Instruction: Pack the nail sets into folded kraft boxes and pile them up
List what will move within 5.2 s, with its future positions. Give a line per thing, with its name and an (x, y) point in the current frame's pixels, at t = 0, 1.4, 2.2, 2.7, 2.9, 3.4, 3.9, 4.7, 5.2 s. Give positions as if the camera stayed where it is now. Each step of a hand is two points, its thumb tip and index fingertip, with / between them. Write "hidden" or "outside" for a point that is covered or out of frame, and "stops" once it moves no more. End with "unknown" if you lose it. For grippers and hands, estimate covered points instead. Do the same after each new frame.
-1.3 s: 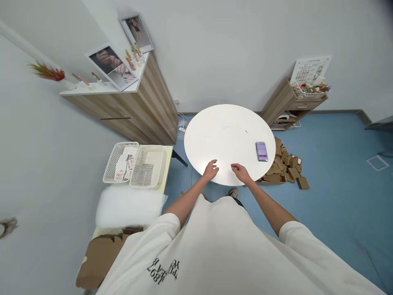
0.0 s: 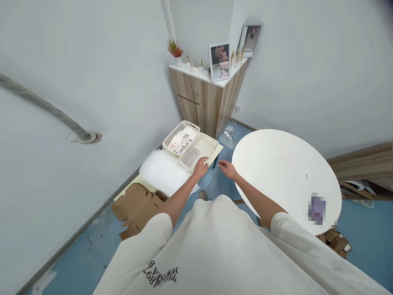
nail set in clear case: hidden (192, 146) (231, 149) (279, 178) (289, 185) (289, 180) stops
left hand: (206, 165)/(209, 158) (194, 157)/(194, 149) (226, 156)/(229, 149) (263, 183)/(265, 177) (268, 192)/(270, 187) (267, 198)/(270, 191) (263, 191)/(267, 183) (257, 193)/(262, 180) (252, 191)/(256, 179)
right hand: (221, 165)/(217, 163) (199, 150)/(198, 151) (237, 153)/(234, 153) (274, 186)/(270, 182) (279, 196)/(275, 191) (278, 205)/(276, 197) (271, 196)/(269, 185) (270, 198)/(268, 186) (271, 203)/(267, 195)

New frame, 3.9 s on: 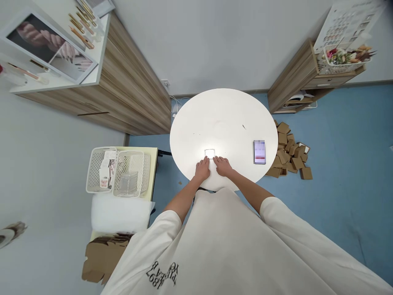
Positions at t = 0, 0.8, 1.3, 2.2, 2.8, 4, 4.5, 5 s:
bubble wrap sheet: hidden hidden hidden (113, 217) (114, 217) (182, 187) (213, 159) (220, 160)
left hand: (208, 170)/(210, 159) (203, 176)/(203, 160) (194, 180)/(194, 165) (139, 215)/(139, 210) (138, 217)/(138, 206) (178, 205)/(180, 194) (205, 181)/(205, 171) (214, 178)/(214, 169)
right hand: (217, 169)/(213, 158) (216, 172)/(212, 160) (217, 177)/(213, 171) (159, 213)/(159, 206) (157, 215)/(157, 210) (197, 184)/(198, 174) (226, 162)/(234, 153) (231, 169)/(232, 164)

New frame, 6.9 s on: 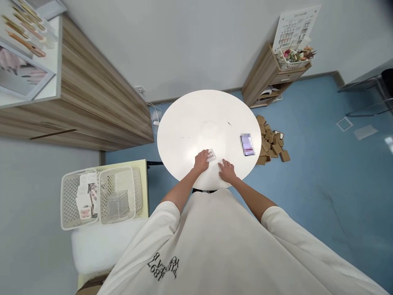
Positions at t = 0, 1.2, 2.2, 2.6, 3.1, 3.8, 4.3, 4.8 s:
bubble wrap sheet: (210, 155) (210, 155) (208, 147) (211, 145) (205, 154) (204, 151) (206, 154) (206, 155)
left hand: (207, 162)/(208, 150) (200, 157)/(204, 147) (206, 160)/(212, 153) (207, 157)/(211, 151) (207, 170)/(207, 165) (205, 165)/(209, 155) (205, 164)/(208, 155) (204, 171)/(210, 161)
right hand: (221, 172)/(219, 164) (220, 166)/(215, 163) (218, 150)/(217, 146) (217, 155)/(214, 150) (215, 168)/(210, 166) (211, 155)/(208, 152) (216, 159)/(222, 156) (216, 160)/(219, 157)

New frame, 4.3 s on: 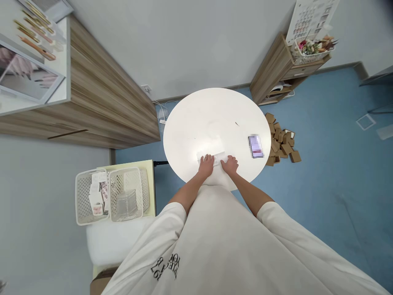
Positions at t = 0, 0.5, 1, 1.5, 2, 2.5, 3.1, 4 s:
left hand: (211, 166)/(214, 157) (210, 173)/(216, 163) (209, 171)/(215, 163) (200, 168)/(195, 164) (205, 165)/(203, 165) (212, 161)/(213, 161) (210, 165)/(213, 159) (210, 169)/(211, 166)
right hand: (223, 161)/(228, 157) (223, 162)/(225, 159) (216, 163)/(214, 159) (215, 164)/(213, 159) (215, 164)/(213, 159) (216, 164)/(213, 158) (219, 169)/(213, 164) (215, 169)/(211, 165)

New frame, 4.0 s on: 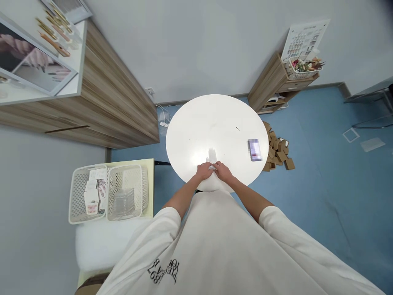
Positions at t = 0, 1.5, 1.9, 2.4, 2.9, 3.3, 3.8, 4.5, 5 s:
bubble wrap sheet: (212, 159) (187, 155) stops
left hand: (211, 169)/(212, 166) (185, 174)/(188, 161) (186, 170)/(189, 162) (190, 179)/(192, 170) (203, 211)/(201, 199) (182, 238)/(177, 225) (136, 286)/(130, 280) unknown
right hand: (216, 170)/(212, 166) (193, 163)/(190, 155) (197, 166)/(195, 159) (207, 174)/(204, 168) (215, 197)/(210, 192) (195, 213)/(190, 210) (149, 256)/(144, 254) (120, 284)/(116, 283) outside

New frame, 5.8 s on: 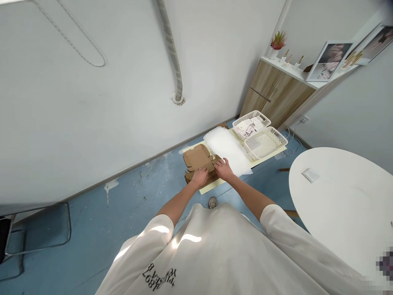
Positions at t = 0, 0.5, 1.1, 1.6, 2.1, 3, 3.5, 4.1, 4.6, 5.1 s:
kraft box blank: (201, 162) (207, 151) (262, 153) (334, 189) (354, 208) (334, 202) (334, 200) (336, 200) stops
left hand: (207, 174)/(210, 172) (209, 161)/(213, 153) (266, 170)/(268, 160) (340, 208)/(341, 197) (351, 218)/(353, 214) (327, 206)/(333, 206) (332, 209)/(335, 206) (331, 209)/(341, 206) (332, 208)/(338, 206) (331, 203)/(342, 202)
right hand: (217, 169)/(212, 169) (221, 157)/(215, 151) (279, 171)/(276, 160) (357, 220)/(357, 204) (375, 240)/(374, 227) (339, 223)/(338, 214) (347, 220)/(342, 214) (373, 213)/(363, 210) (365, 215)/(361, 212) (338, 215)/(352, 207)

